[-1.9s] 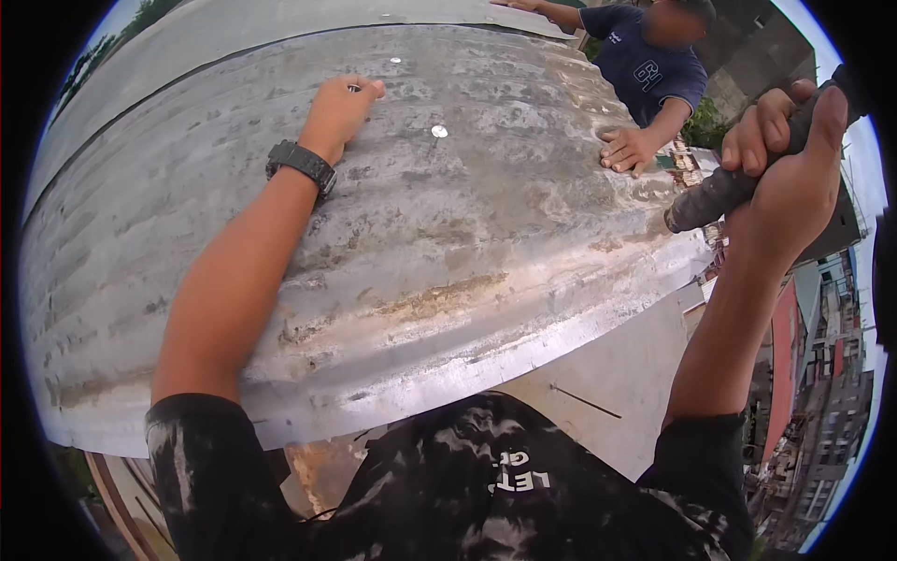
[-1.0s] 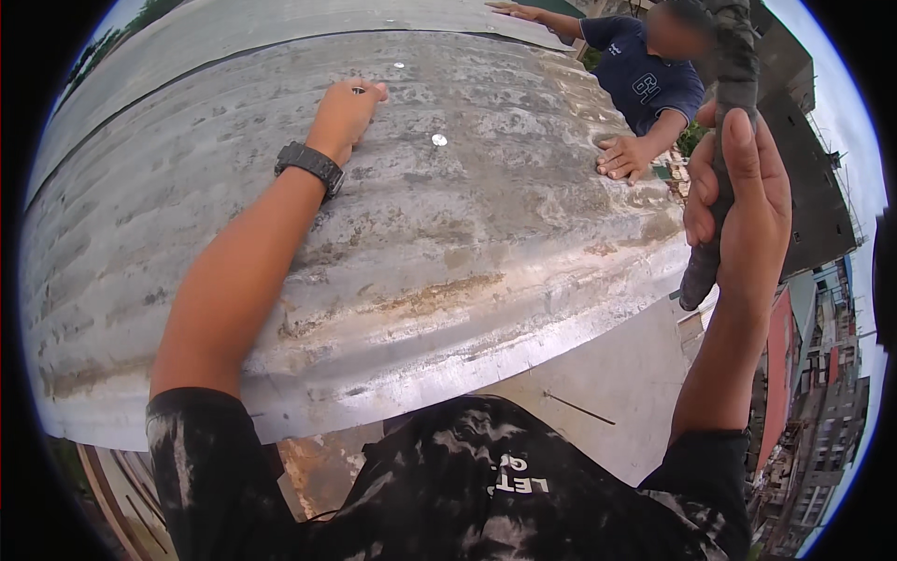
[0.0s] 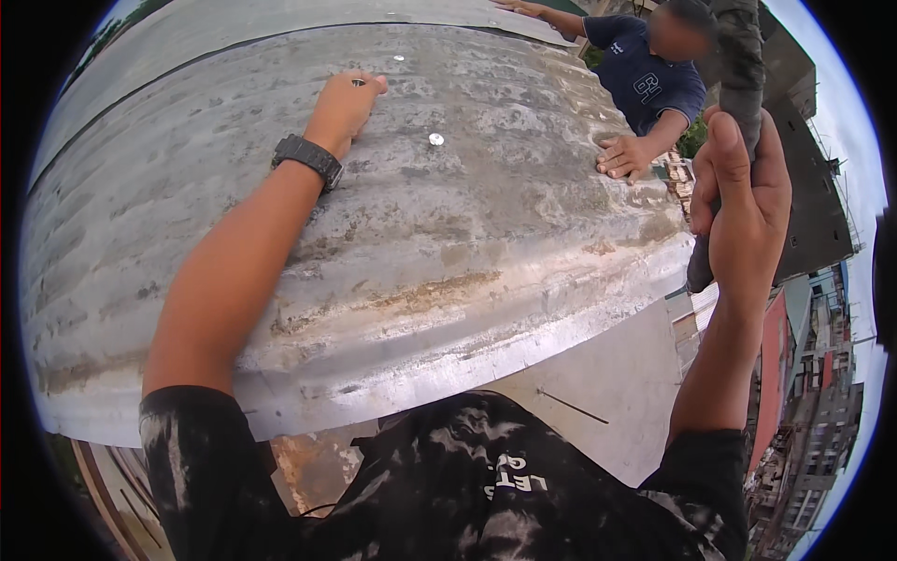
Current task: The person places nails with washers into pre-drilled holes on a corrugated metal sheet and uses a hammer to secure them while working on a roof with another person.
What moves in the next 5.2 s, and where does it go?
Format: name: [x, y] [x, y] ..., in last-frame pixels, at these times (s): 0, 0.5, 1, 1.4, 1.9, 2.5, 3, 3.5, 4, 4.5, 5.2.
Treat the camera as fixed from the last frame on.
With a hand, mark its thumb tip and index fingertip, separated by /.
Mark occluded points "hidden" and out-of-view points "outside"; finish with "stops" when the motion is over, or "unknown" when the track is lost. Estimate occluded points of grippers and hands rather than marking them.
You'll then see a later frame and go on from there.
claw hammer with wrapped handle: [740, 93] [686, 98] [549, 139] [620, 184] [673, 306] [639, 351] [587, 351] [618, 358] [632, 354] [656, 356] [612, 335]
roofing nail with washer head: [359, 83] [356, 81] [361, 74] [387, 109] [467, 208] [485, 312] [484, 341] [498, 242] [491, 259] [490, 255] [496, 260]
left hand: [386, 71]/[384, 84] [390, 61]/[383, 83] [401, 53]/[385, 88] [419, 68]/[403, 94] [492, 171]/[467, 177] [499, 283]/[473, 273] [492, 325]/[485, 311] [502, 256]/[492, 247] [499, 274]/[491, 264] [498, 263]/[488, 261] [502, 282]/[479, 271]
right hand: [721, 115]/[703, 127] [664, 97]/[650, 119] [545, 186]/[567, 194] [620, 231]/[614, 244] [665, 340]/[649, 346] [631, 394]/[616, 383] [577, 400]/[565, 378] [601, 400]/[590, 394] [616, 396]/[604, 393] [636, 406]/[616, 385] [617, 383]/[628, 368]

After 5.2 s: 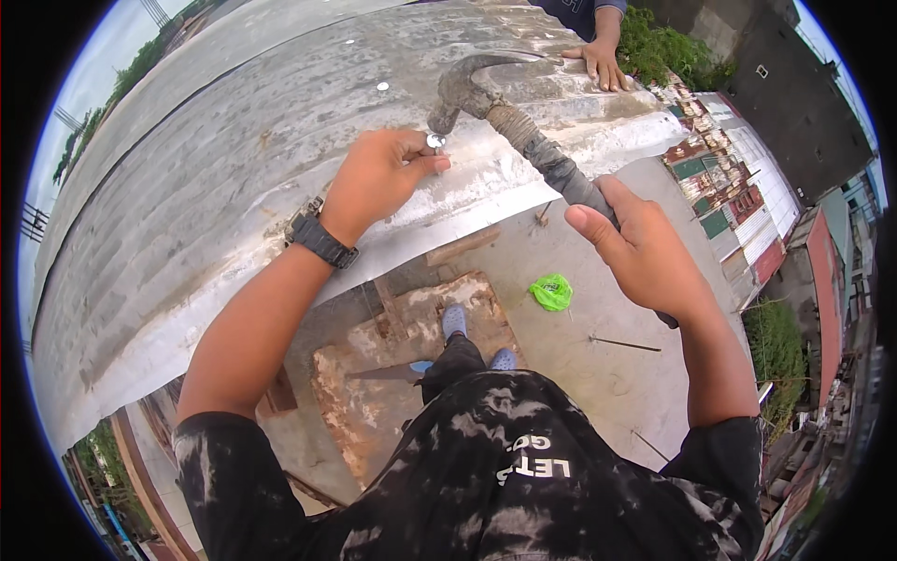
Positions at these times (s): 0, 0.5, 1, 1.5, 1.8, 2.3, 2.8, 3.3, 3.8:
claw hammer with wrapped handle: [554, 165] [566, 150] [608, 102] [597, 119] [671, 95] [603, 134] [559, 169] [551, 173] [594, 137]
right hand: [573, 207]/[599, 207] [587, 196]/[617, 200] [612, 163]/[629, 174] [591, 190]/[617, 188] [649, 149]/[645, 156] [596, 202]/[616, 198] [590, 203]/[613, 198] [569, 216]/[588, 220] [592, 205]/[616, 198]

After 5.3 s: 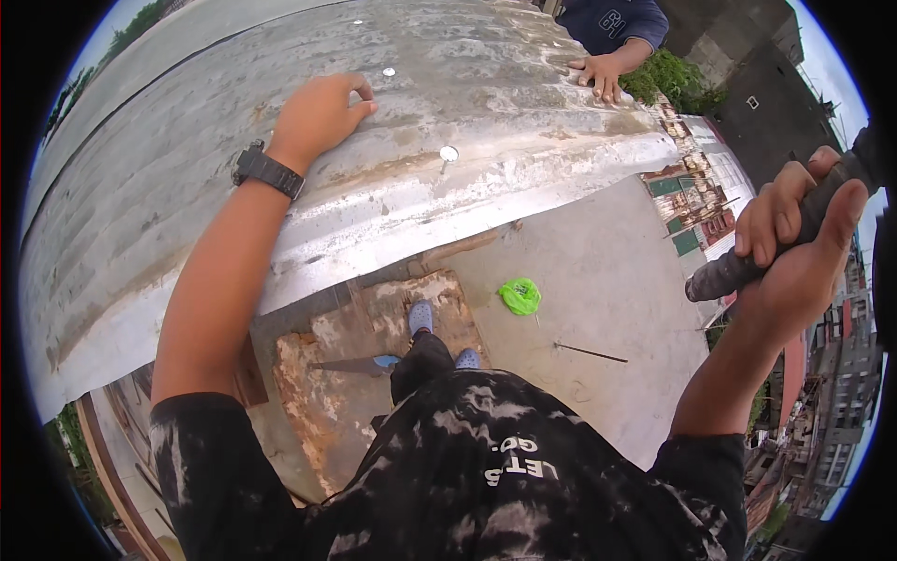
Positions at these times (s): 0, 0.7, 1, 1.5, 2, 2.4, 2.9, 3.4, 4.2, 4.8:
claw hammer with wrapped handle: [834, 189] [676, 160] [823, 159] [797, 155] [715, 160] [554, 222] [531, 222] [718, 215] [559, 196] [617, 182]
left hand: [372, 100]/[364, 92] [378, 99]/[369, 93] [375, 104]/[364, 96] [376, 105]/[363, 97] [362, 112]/[352, 99] [372, 104]/[361, 88] [376, 98]/[364, 84] [381, 96]/[367, 79] [378, 111]/[364, 92] [388, 110]/[371, 97]
right hand: [828, 172]/[772, 143] [631, 210]/[643, 201] [823, 184]/[777, 161] [796, 201]/[749, 181] [707, 217]/[689, 205] [558, 280]/[584, 271] [551, 281]/[573, 266] [658, 240]/[653, 219] [568, 261]/[587, 255] [583, 221]/[588, 229]

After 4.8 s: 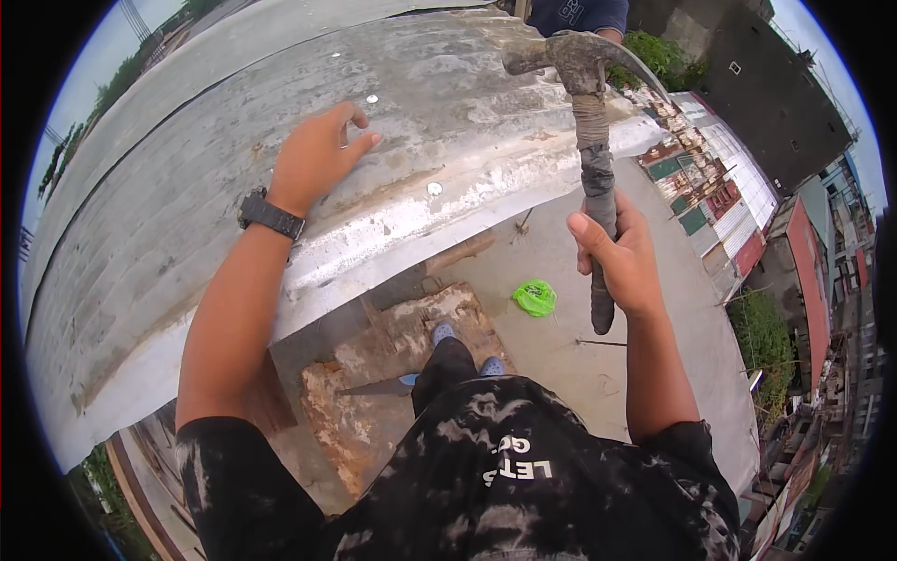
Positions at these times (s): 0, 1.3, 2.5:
claw hammer with wrapped handle: [597, 168] [537, 155] [544, 155]
left hand: [375, 136]/[357, 126] [305, 160]/[292, 150] [201, 156]/[177, 155]
right hand: [570, 211]/[578, 218] [518, 166]/[532, 181] [522, 157]/[537, 176]

